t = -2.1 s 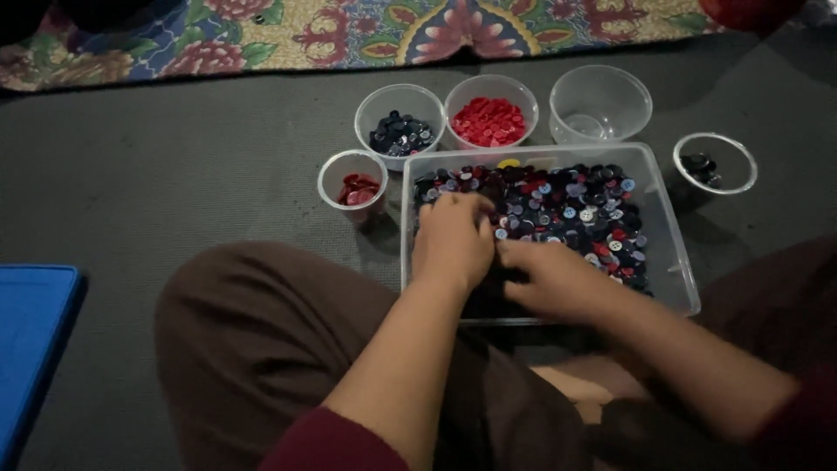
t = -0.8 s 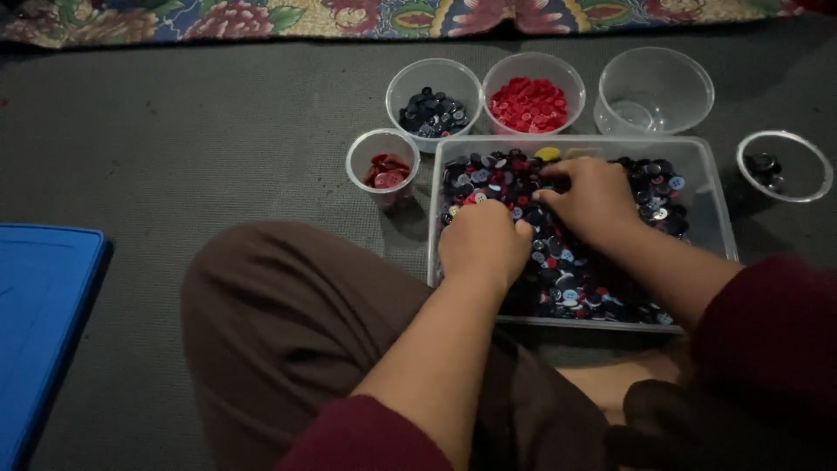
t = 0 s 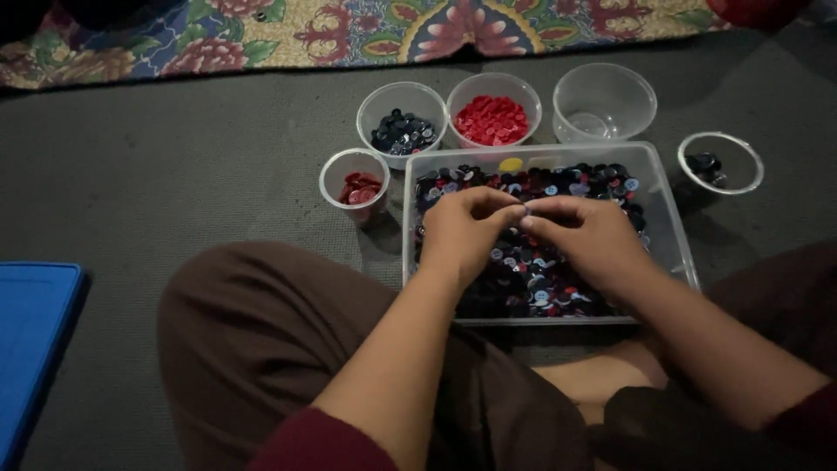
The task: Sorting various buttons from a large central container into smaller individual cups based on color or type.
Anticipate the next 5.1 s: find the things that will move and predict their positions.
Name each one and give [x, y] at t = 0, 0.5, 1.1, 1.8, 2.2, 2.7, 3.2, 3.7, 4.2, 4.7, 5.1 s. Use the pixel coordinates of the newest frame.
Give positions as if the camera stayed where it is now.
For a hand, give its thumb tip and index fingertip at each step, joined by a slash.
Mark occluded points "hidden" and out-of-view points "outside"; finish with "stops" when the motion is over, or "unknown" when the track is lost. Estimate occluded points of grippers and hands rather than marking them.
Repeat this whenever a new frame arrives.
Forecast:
dark blue-grey button: [524, 211] [542, 218] [546, 223] [549, 219] [543, 218] [538, 224] [502, 209] hidden hidden hidden hidden
dark navy button: hidden hidden hidden hidden hidden [547, 227] [554, 232] [551, 229] [543, 231] [416, 104] hidden
left hand: [517, 217]/[512, 208] [533, 220]/[527, 208] [538, 231]/[531, 220] [545, 231]/[536, 220] [546, 231]/[537, 223] [541, 233]/[525, 226] [497, 212]/[489, 211] [441, 141]/[410, 123] [534, 241]/[532, 228] [418, 113]/[405, 107] [469, 217]/[459, 187]
right hand: [527, 230]/[526, 211] [552, 241]/[555, 212] [549, 247]/[555, 216] [557, 240]/[566, 221] [555, 232]/[568, 228] [557, 239]/[550, 218] [567, 242]/[559, 219] [551, 240]/[548, 225] [550, 240]/[543, 232] [560, 242]/[556, 230] [585, 249]/[586, 224]

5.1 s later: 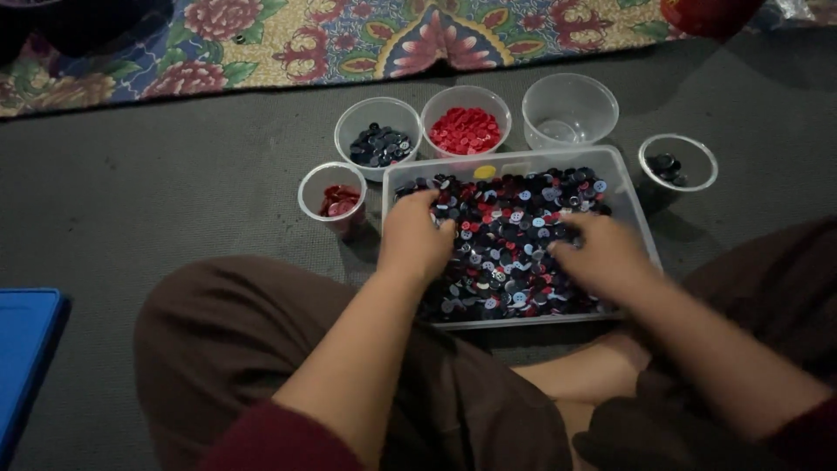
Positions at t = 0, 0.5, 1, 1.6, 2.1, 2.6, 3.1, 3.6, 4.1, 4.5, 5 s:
small red button: hidden hidden hidden hidden [500, 213] [528, 225] [521, 234] [440, 137] hidden hidden hidden
left hand: [448, 225]/[437, 197] [460, 222]/[464, 202] [460, 207]/[464, 206] [468, 213]/[465, 210] [464, 195]/[461, 192] [447, 216]/[446, 215] [434, 191]/[413, 173] [471, 270]/[474, 267] [475, 268]/[446, 214] [505, 316]/[468, 268] [461, 231]/[454, 209]
right hand: [561, 251]/[561, 228] [543, 250]/[533, 222] [521, 233]/[516, 215] [493, 230]/[495, 216] [504, 226]/[501, 209] [536, 215]/[534, 206] [531, 223]/[526, 224] [448, 101]/[437, 112] [544, 264]/[548, 236] [511, 292]/[528, 269] [551, 224]/[549, 208]

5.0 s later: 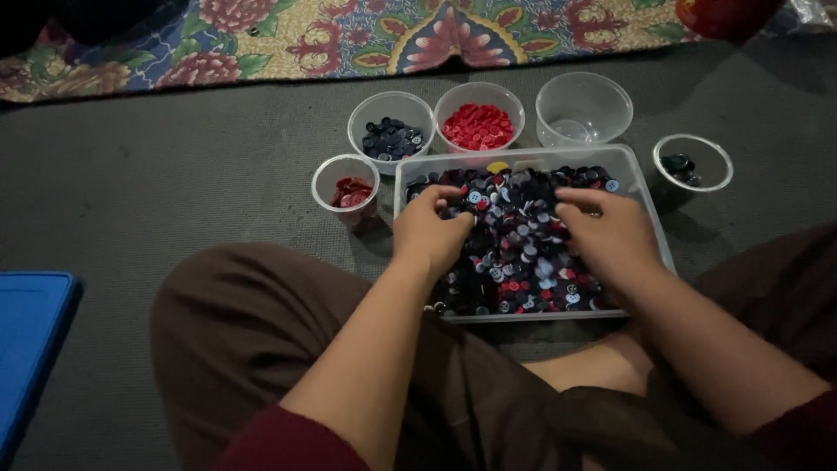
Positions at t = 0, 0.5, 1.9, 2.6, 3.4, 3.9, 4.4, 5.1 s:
glossy dark button: hidden hidden [492, 222] [505, 197] hidden hidden hidden hidden
left hand: [465, 220]/[459, 198] [469, 231]/[471, 219] [480, 232]/[487, 224] [501, 206]/[496, 199] [443, 172]/[451, 180] [433, 190]/[435, 186] [459, 226]/[459, 208] [469, 215]/[462, 211]
right hand: [556, 214]/[554, 199] [552, 251]/[546, 235] [504, 235]/[497, 224] [519, 213]/[529, 177] [529, 228]/[531, 201] [534, 239]/[529, 214] [535, 253]/[529, 230] [515, 218]/[522, 194]

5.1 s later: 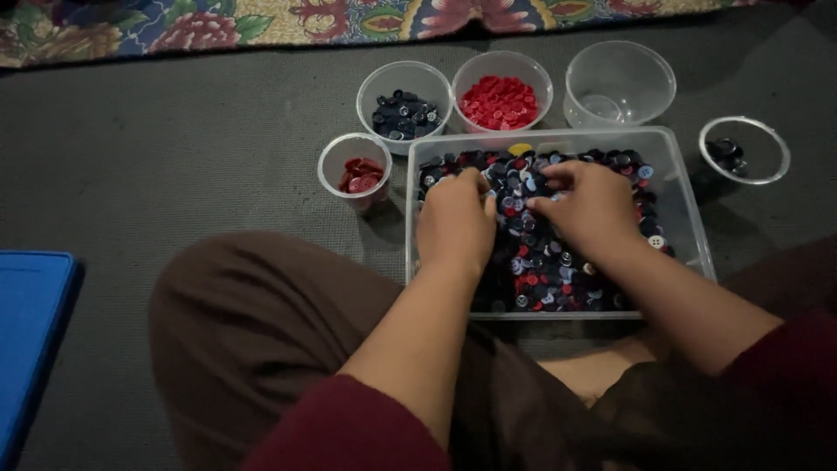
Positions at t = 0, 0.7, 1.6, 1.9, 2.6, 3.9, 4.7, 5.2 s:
dark navy button: hidden hidden [553, 195] [536, 216] [521, 225] hidden hidden hidden
left hand: [489, 203]/[481, 198] [507, 189]/[495, 171] [533, 200]/[529, 195] [487, 188]/[488, 191] [462, 167]/[458, 157] [489, 258]/[495, 236] [484, 207]/[472, 188] [498, 204]/[490, 196]
right hand: [537, 206]/[546, 179] [551, 196]/[555, 184] [561, 211]/[559, 194] [542, 229]/[540, 214] [526, 233]/[526, 230] [542, 272]/[552, 244] [573, 259]/[560, 238] [574, 256]/[562, 238]

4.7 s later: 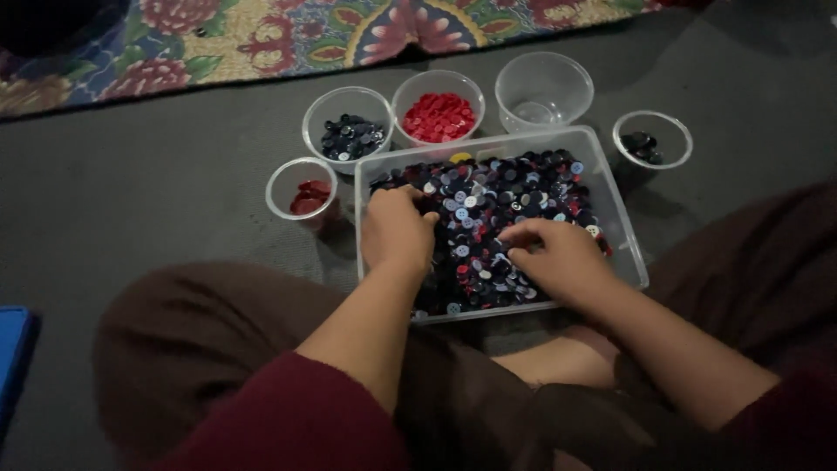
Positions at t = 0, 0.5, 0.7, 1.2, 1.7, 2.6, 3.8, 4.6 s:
left hand: [430, 220]/[419, 203] [441, 216]/[434, 209] [443, 205]/[432, 199] [359, 141]/[332, 117] [467, 283]/[427, 238] [430, 215]/[430, 207] [440, 188]/[431, 176] [451, 198]/[454, 193]
right hand: [516, 260]/[504, 242] [516, 257]/[504, 242] [513, 258]/[504, 241] [517, 254]/[510, 239] [540, 290]/[567, 272] [550, 226]/[538, 202] [472, 218]/[473, 186] [499, 234]/[496, 222]

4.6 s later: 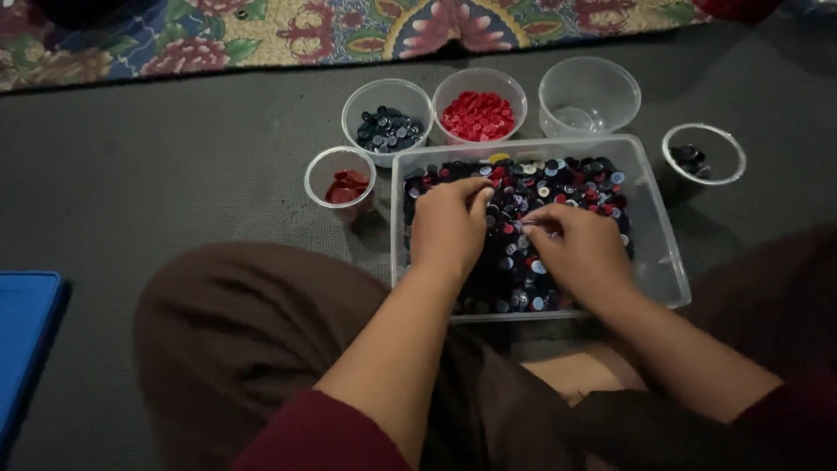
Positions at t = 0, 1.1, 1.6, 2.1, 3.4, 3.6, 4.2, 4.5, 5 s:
dark blue-grey button: [521, 225] [548, 221] [542, 220] [525, 231] [525, 234] [521, 226] hidden hidden hidden
left hand: [486, 197]/[489, 192] [513, 214]/[500, 203] [515, 222]/[498, 221] [518, 249]/[518, 232] [516, 245]/[519, 233] [511, 241]/[512, 231] [428, 136]/[406, 116] [488, 244]/[499, 202] [481, 252]/[481, 245]
right hand: [532, 237]/[529, 225] [548, 235]/[553, 215] [545, 232]/[553, 225] [535, 244]/[536, 226] [536, 234]/[531, 231] [535, 232]/[533, 232] [537, 238]/[534, 228] [520, 256]/[520, 209] [552, 258]/[556, 239]

